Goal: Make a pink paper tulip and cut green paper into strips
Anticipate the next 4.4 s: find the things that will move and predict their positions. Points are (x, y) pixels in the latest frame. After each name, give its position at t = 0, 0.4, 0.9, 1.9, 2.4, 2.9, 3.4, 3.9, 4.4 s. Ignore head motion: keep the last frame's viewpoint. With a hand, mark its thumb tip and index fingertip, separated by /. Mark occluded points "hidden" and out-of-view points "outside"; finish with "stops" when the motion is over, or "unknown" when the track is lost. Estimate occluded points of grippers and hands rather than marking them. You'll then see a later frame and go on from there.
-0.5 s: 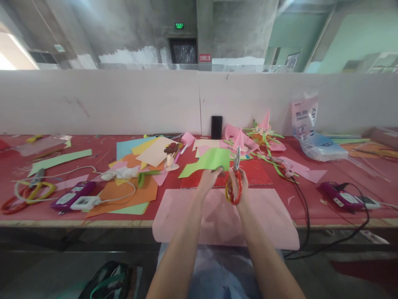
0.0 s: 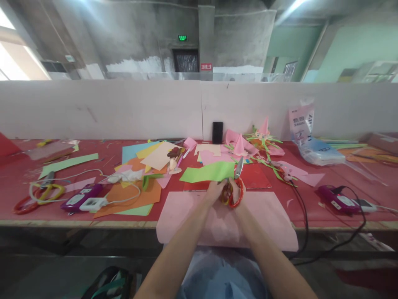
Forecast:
light green paper sheet: (208, 173) (208, 174) (207, 177) (207, 174) (207, 174) (199, 157) (188, 149) (201, 149) (204, 149)
red and yellow handled scissors: (236, 182) (237, 182) (239, 181) (239, 180) (236, 179) (232, 179) (227, 179) stops
left hand: (205, 181)/(207, 181) (205, 181)/(205, 185) (205, 182)/(205, 185) (204, 178)/(203, 188) (205, 178)/(203, 183) (188, 161)/(190, 168) (197, 151)/(197, 152) (198, 154)/(196, 152) (198, 154)/(193, 150)
right hand: (209, 179)/(211, 184) (208, 180)/(211, 185) (211, 180)/(213, 181) (211, 178)/(211, 174) (207, 180)/(210, 173) (204, 181)/(206, 174) (200, 182)/(202, 175) stops

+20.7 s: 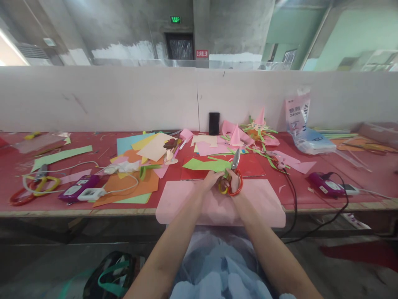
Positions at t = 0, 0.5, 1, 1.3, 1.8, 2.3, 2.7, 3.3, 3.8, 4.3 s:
light green paper sheet: (207, 165) (207, 165) (201, 161) (194, 160) (193, 160) (204, 164) (219, 164) (221, 165) (221, 165) (206, 160)
red and yellow handled scissors: hidden hidden (228, 166) (227, 167) (222, 171) (228, 170) (238, 171) (241, 170) (243, 169) (234, 162)
left hand: (204, 175)/(200, 178) (203, 173)/(199, 181) (198, 164)/(198, 171) (191, 162)/(190, 162) (190, 163)/(190, 163) (202, 173)/(200, 175) (206, 177)/(205, 175) (208, 175)/(208, 178) (210, 176)/(208, 178) (197, 166)/(198, 174)

